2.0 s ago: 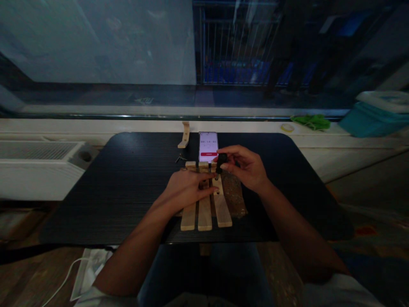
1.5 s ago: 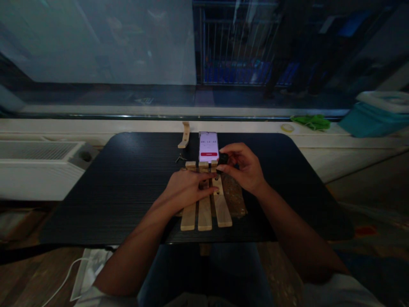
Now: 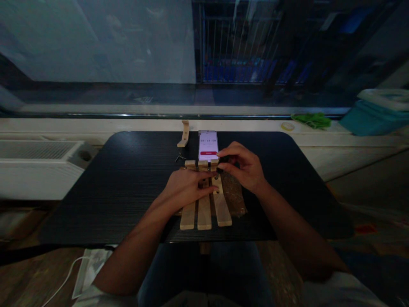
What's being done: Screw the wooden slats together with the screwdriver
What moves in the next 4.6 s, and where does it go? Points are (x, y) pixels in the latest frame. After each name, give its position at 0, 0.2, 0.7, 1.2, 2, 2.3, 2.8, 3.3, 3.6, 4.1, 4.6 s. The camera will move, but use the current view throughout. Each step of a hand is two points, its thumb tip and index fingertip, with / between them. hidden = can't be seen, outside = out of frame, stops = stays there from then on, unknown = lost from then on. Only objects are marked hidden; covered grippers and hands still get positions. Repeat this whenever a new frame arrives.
right hand: (217, 166)/(216, 157) (222, 165)/(213, 154) (219, 165)/(216, 153) (219, 164)/(219, 151) (222, 164)/(217, 153) (222, 162)/(226, 150) (227, 161)/(216, 151) (222, 164)/(220, 153) (219, 166)/(221, 155) (225, 164)/(214, 153) (221, 164)/(218, 153)

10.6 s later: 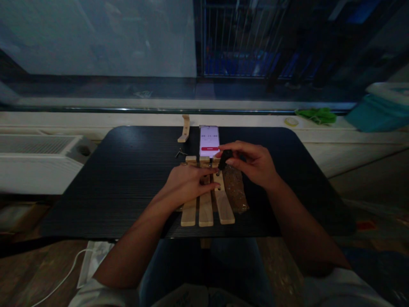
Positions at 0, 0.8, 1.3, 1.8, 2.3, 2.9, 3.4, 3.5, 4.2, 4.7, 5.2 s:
right hand: (224, 162)/(216, 150) (224, 164)/(214, 153) (221, 162)/(221, 152) (219, 166)/(214, 158) (221, 161)/(215, 149) (219, 162)/(217, 151) (223, 161)/(215, 149) (222, 162)/(217, 151) (221, 163)/(214, 153) (224, 160)/(219, 148) (219, 162)/(217, 150)

